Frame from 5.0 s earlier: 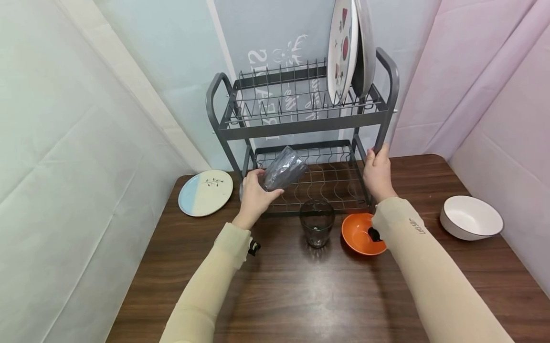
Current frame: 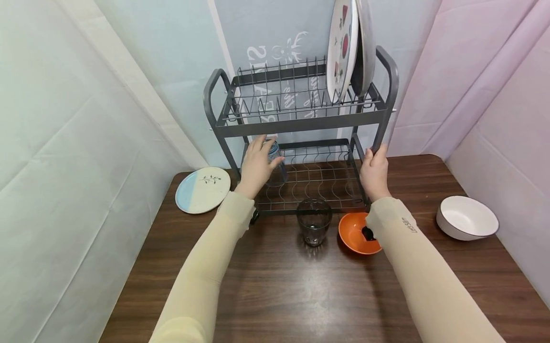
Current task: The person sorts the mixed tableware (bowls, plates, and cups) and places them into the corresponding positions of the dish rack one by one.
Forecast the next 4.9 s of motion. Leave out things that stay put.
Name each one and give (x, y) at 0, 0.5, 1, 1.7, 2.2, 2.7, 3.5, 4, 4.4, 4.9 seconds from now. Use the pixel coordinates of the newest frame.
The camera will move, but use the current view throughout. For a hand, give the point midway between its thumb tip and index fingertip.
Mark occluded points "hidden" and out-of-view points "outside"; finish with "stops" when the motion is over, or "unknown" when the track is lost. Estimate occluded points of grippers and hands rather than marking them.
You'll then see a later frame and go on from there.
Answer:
orange bowl: (362, 233) (362, 233) (362, 233) (362, 233) (362, 233) (362, 233) (362, 232) (362, 238) (363, 248) (361, 267)
left hand: (282, 148) (287, 170) (289, 204) (313, 262) (353, 268) (353, 244) (355, 238) (353, 242) (354, 251) (350, 270)

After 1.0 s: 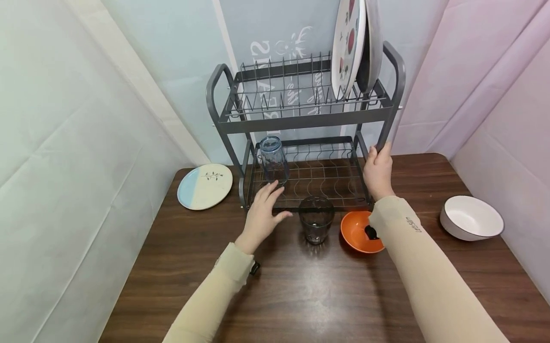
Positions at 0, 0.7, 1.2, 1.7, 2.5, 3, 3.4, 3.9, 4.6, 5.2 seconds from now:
orange bowl: (363, 232) (363, 232) (363, 232) (363, 232) (365, 231) (365, 237) (366, 247) (364, 267) (323, 280) (284, 251)
left hand: (291, 202) (315, 261) (356, 267) (356, 243) (358, 237) (356, 241) (357, 250) (352, 269) (310, 277) (272, 252)

